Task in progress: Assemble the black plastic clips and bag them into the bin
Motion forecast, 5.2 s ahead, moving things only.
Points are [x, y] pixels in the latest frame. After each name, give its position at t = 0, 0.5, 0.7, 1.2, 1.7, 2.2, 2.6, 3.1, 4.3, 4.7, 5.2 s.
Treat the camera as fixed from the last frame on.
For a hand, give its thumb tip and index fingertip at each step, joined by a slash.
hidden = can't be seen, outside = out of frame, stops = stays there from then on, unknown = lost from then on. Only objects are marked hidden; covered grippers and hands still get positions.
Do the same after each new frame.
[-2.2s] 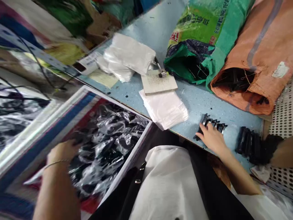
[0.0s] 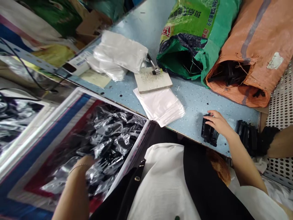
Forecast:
black plastic clip set: [207, 127] [203, 113] [203, 103] [192, 102] [171, 110] [170, 108] [127, 140] hidden hidden hidden hidden
black plastic clip set: [214, 136] [214, 136] [214, 136] [214, 136] [214, 136] [214, 136] [214, 136] [211, 125] [169, 111] [165, 105] [115, 153]
small clear plastic bag: [161, 105] [167, 107] [166, 107] [166, 108] [162, 106] [169, 105] [128, 133] hidden hidden hidden hidden
small clear plastic bag: hidden hidden hidden hidden hidden hidden [161, 105] [161, 105] [161, 106] [168, 103] [119, 147]
right hand: [207, 121]/[203, 118] [210, 113]/[206, 105] [208, 108]/[208, 106] [194, 112]/[193, 112] [177, 115]/[170, 117] [175, 114]/[173, 117] [200, 131]/[194, 124] [217, 125]/[216, 118] [180, 119]/[170, 124] [172, 115]/[169, 118] [181, 131]/[178, 126]

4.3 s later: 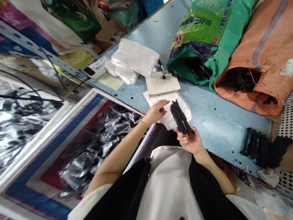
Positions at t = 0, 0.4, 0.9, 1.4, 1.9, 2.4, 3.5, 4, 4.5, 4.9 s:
black plastic clip set: [181, 118] [178, 112] [128, 155] hidden hidden hidden hidden hidden hidden hidden
black plastic clip set: hidden hidden hidden hidden hidden [236, 117] [237, 128] [220, 120] [219, 129] [233, 131]
black plastic clip set: hidden hidden hidden hidden hidden [259, 114] [259, 114] [259, 114] [254, 112] [223, 120]
small clear plastic bag: [169, 110] [176, 108] [128, 148] hidden hidden hidden hidden hidden hidden hidden
left hand: [163, 110]/[169, 102] [172, 125]/[185, 118] [136, 157]/[138, 157] [150, 150]/[142, 154] [212, 119]/[212, 114] [219, 124]/[215, 112] [218, 132]/[212, 118] [212, 113]/[206, 110] [211, 122]/[210, 113] [223, 120]/[216, 107]
right hand: [187, 124]/[177, 128] [180, 120]/[176, 123] [188, 136]/[185, 131] [212, 120]/[209, 117] [228, 89]/[226, 88] [224, 119]/[222, 119] [220, 120]/[213, 128] [199, 139]/[200, 141] [251, 114]/[250, 112] [222, 120]/[220, 117]

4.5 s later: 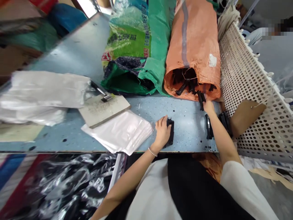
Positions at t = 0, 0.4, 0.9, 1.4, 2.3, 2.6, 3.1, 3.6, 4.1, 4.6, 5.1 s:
black plastic clip set: [170, 132] [160, 136] stops
black plastic clip set: [202, 100] [168, 122] [158, 127] [155, 128] [154, 131] [143, 128] [147, 120] [146, 122] [146, 128] [151, 126] [155, 127]
left hand: [171, 124]/[168, 116] [172, 121]/[166, 110] [165, 127]/[159, 115] [163, 129]/[157, 116] [163, 129]/[157, 119] [153, 119]/[149, 115] [156, 114]/[151, 109] [153, 113]/[149, 110] [153, 116]/[151, 115] [157, 116]/[155, 115] [159, 122]/[160, 119]
right hand: [202, 102]/[202, 101] [175, 120]/[174, 117] [166, 119]/[169, 127] [164, 120]/[170, 127] [163, 120]/[168, 126] [157, 143]/[161, 139] [158, 135]/[164, 137] [159, 138]/[164, 140] [158, 141]/[162, 140] [162, 141]/[164, 139] [169, 113]/[172, 116]

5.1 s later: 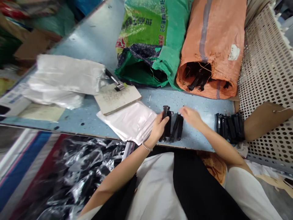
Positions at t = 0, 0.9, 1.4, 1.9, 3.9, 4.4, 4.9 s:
black plastic clip set: [166, 122] [190, 128] stops
black plastic clip set: hidden [178, 120] [166, 116] [171, 129] [182, 126] stops
black plastic clip set: hidden hidden hidden [203, 85] [168, 124] stops
black plastic clip set: hidden hidden hidden hidden [188, 90] [175, 118] [162, 123]
left hand: [169, 117]/[170, 114] [184, 120]/[180, 118] [170, 115]/[164, 109] [171, 120]/[166, 111] [173, 112]/[172, 105] [177, 117]/[172, 105] [160, 116]/[162, 108]
right hand: [180, 108]/[182, 112] [183, 103]/[184, 108] [168, 134]/[172, 132] [199, 89]/[196, 92] [193, 94]/[189, 98] [179, 105]/[181, 110] [164, 143]/[169, 141]

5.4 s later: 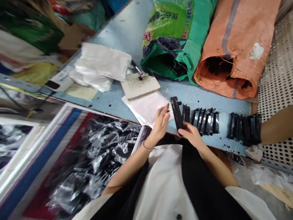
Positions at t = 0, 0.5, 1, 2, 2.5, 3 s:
black plastic clip set: [177, 115] [172, 115] [159, 117] hidden hidden hidden
small clear plastic bag: hidden hidden hidden [159, 111] [157, 107] [164, 114]
left hand: [167, 114]/[166, 106] [151, 107]/[146, 107] [145, 112]/[154, 105] unknown
right hand: [177, 131]/[178, 126] [177, 126]/[174, 132] [167, 118]/[159, 128] [165, 123]/[163, 123] [161, 100]/[163, 100] [166, 109]/[168, 111]

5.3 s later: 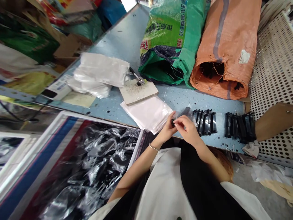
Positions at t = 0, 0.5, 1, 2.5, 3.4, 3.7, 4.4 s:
black plastic clip set: [206, 122] [206, 122] [206, 122] [206, 122] [206, 122] [202, 122] [201, 113]
black plastic clip set: [198, 119] [198, 119] [193, 113] [163, 128] [121, 161] hidden hidden
black plastic clip set: [180, 118] [104, 171] hidden hidden hidden hidden hidden
small clear plastic bag: [183, 116] [114, 173] hidden hidden hidden hidden hidden
small clear plastic bag: hidden [150, 114] [150, 114] [150, 113] [117, 154] hidden hidden
small clear plastic bag: hidden hidden hidden hidden hidden [154, 114] [168, 112]
left hand: [180, 127]/[176, 112] [110, 171]/[112, 163] [139, 161]/[130, 169] [147, 120]/[156, 113] [123, 162]/[132, 154] [135, 163]/[124, 170] [178, 108]/[177, 109]
right hand: [177, 124]/[174, 124] [177, 132]/[168, 127] [198, 103]/[195, 101] [171, 127]/[168, 139] [188, 125]/[187, 121] [198, 127]/[200, 118] [201, 122]/[198, 118]

